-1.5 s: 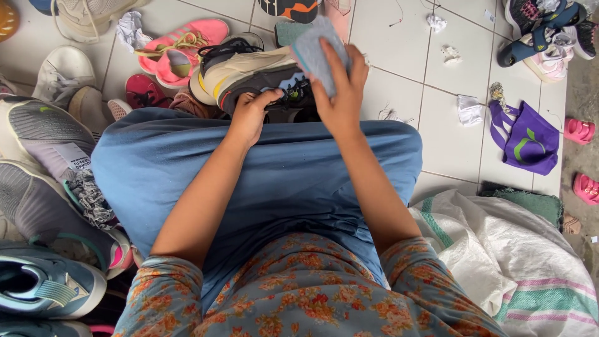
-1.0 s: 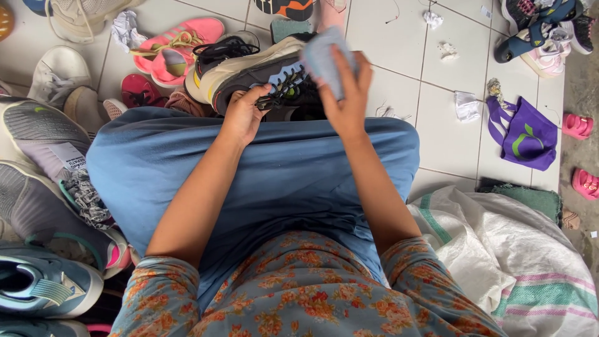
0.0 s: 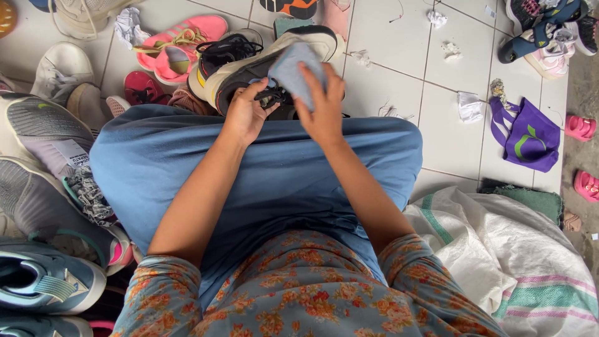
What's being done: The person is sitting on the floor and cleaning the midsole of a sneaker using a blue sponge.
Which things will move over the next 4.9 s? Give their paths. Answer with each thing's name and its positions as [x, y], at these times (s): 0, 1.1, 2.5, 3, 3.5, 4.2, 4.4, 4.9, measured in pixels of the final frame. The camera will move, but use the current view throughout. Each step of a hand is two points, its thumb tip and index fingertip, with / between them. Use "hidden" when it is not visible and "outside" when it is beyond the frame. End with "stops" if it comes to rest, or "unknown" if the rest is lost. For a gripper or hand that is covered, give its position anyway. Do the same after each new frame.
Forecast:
blue and pink sponge: [299, 74] [260, 75] [319, 62] [295, 66] [289, 53] [347, 62] [318, 72] [331, 72]
black, blue and cream sneaker: [267, 73] [280, 85] [275, 71] [261, 79] [261, 80] [274, 72] stops
left hand: [266, 82]/[262, 86] [278, 103]/[277, 110] [265, 77]/[267, 75] [282, 96]/[283, 99] [285, 96]/[288, 100] [271, 84]/[267, 90] [267, 76]/[268, 83] [263, 74]/[266, 74]
right hand: [297, 94]/[302, 66] [271, 96]/[251, 67] [312, 83]/[324, 55] [301, 86]/[294, 53] [293, 73]/[287, 40] [337, 76]/[354, 51] [312, 92]/[321, 67] [320, 88]/[335, 66]

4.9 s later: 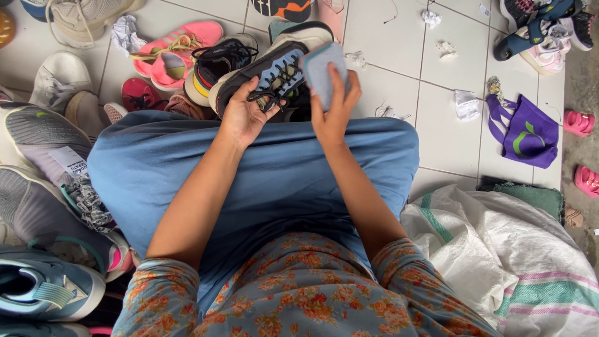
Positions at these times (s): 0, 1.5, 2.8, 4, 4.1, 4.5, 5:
blue and pink sponge: [325, 74] [297, 67] [322, 46] [313, 63] [292, 78] [290, 90] [318, 48]
black, blue and cream sneaker: [271, 73] [258, 81] [280, 57] [267, 56] [260, 48] [257, 46] [272, 50]
left hand: [257, 78]/[261, 77] [277, 98]/[283, 88] [294, 107]/[291, 89] [254, 73]/[249, 93] [254, 75]/[259, 93] [250, 70]/[256, 92] [274, 85]/[276, 98]
right hand: [315, 89]/[329, 68] [295, 89]/[298, 59] [319, 60]/[323, 41] [307, 80]/[322, 48] [288, 99]/[300, 64] [288, 110]/[297, 78] [315, 72]/[327, 36]

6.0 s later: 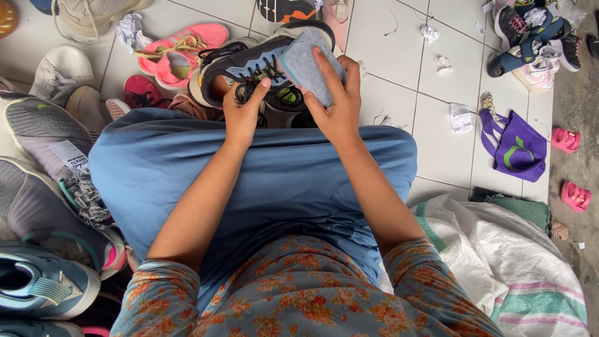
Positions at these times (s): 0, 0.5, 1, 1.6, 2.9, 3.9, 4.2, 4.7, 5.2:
blue and pink sponge: [311, 67] [312, 66] [275, 69] [284, 61] [311, 79] [319, 99] stops
black, blue and cream sneaker: [262, 67] [262, 81] [269, 89] [270, 90] [275, 77] [289, 90] [277, 104] stops
black, blue and cream sneaker: [213, 67] [213, 67] [213, 67] [213, 67] [213, 67] [213, 67] [213, 67] [280, 60] [335, 36]
left hand: [266, 80]/[249, 102] [276, 91]/[271, 93] [285, 106]/[279, 108] [285, 103]/[278, 102] [268, 80]/[264, 85] [291, 79]/[269, 80] [239, 44]/[221, 57] [219, 36]/[218, 55] [240, 31]/[228, 39]
right hand: [307, 88]/[317, 53] [309, 86]/[317, 51] [277, 88]/[278, 49] [289, 84]/[292, 42] [308, 94]/[316, 69] [313, 104]/[330, 85] [315, 104]/[331, 86] [314, 110]/[329, 89] [313, 108]/[333, 84]

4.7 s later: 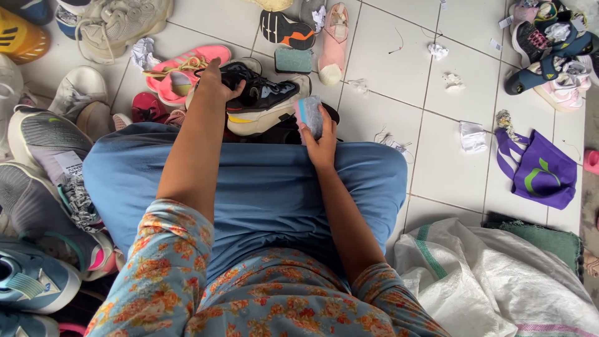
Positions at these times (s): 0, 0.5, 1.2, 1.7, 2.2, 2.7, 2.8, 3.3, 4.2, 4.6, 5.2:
blue and pink sponge: [310, 116] [308, 117] [307, 89] [243, 85] [257, 52] [284, 79] [282, 81] [286, 63] [322, 74] [290, 63] [242, 63]
black, blue and cream sneaker: [229, 81] [235, 62] [232, 88] [206, 83] [228, 78] [225, 81] [218, 78] [207, 79] [225, 81] [215, 79] [204, 78]
left hand: [218, 56]/[219, 73] [230, 52]/[223, 59] [248, 93]/[249, 86] [258, 110]/[245, 119] [260, 105]/[262, 98] [254, 87]/[256, 84] [238, 79]/[239, 77] [245, 91]/[244, 100] [247, 84]/[242, 88] [251, 96]/[224, 114] [256, 100]/[252, 108]
right hand: [303, 126]/[320, 106] [301, 125]/[322, 101] [304, 103]/[311, 77] [250, 106]/[241, 73] [260, 76]/[250, 36] [277, 99]/[282, 67] [280, 102]/[282, 71] [285, 84]/[286, 50] [314, 88]/[327, 61] [288, 83]/[293, 49] [252, 85]/[239, 47]

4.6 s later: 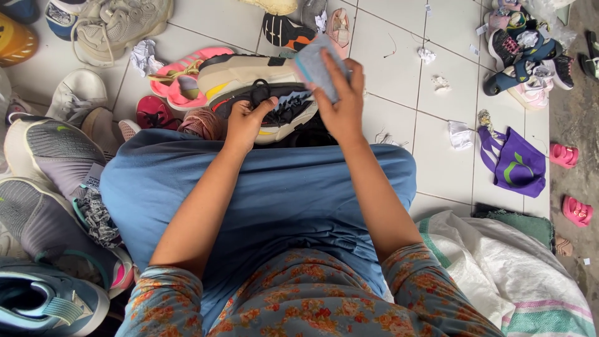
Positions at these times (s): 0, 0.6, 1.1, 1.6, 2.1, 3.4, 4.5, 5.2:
blue and pink sponge: [321, 67] [276, 67] [332, 78] [299, 92] [323, 65] [304, 92] [302, 63] [337, 82]
black, blue and cream sneaker: [262, 84] [249, 83] [264, 86] [267, 83] [261, 84] [267, 83] [260, 86] [268, 87]
left hand: [276, 100]/[250, 117] [280, 103]/[275, 111] [263, 87]/[258, 87] [262, 85]/[257, 78] [275, 97]/[251, 113] [255, 88]/[252, 87] [279, 101]/[275, 112] [266, 90]/[261, 82]
right hand: [317, 87]/[326, 54] [282, 89]/[277, 52] [322, 90]/[339, 66] [293, 108]/[300, 85] [319, 84]/[325, 53] [301, 107]/[305, 86] [302, 85]/[302, 52] [328, 96]/[340, 73]

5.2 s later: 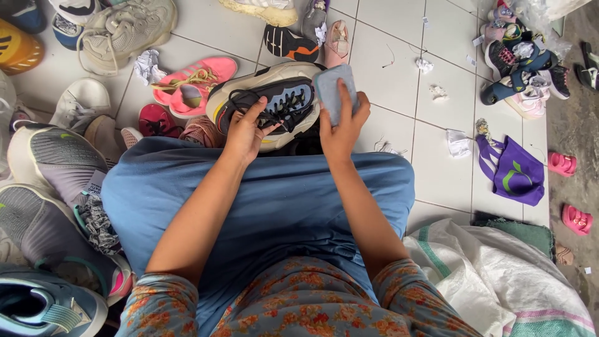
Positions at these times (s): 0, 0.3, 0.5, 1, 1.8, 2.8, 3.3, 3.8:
blue and pink sponge: [336, 93] [320, 96] [327, 96] [321, 79] [274, 82] [284, 98] [268, 117] [298, 110]
black, blue and cream sneaker: [269, 97] [274, 98] [272, 100] [285, 87] [264, 62] [247, 60] [238, 57] [210, 53]
left hand: [267, 100]/[262, 92] [265, 98]/[258, 98] [264, 96]/[257, 96] [290, 123]/[280, 109] [251, 92]/[253, 94] [234, 80]/[239, 95] [231, 83]/[237, 94] [206, 74]/[209, 82]
right hand: [327, 106]/[339, 84] [313, 111]/[326, 88] [321, 106]/[342, 89] [323, 90]/[334, 68] [271, 102]/[280, 71] [279, 114]/[293, 88] [268, 133]/[277, 106] [292, 124]/[313, 96]

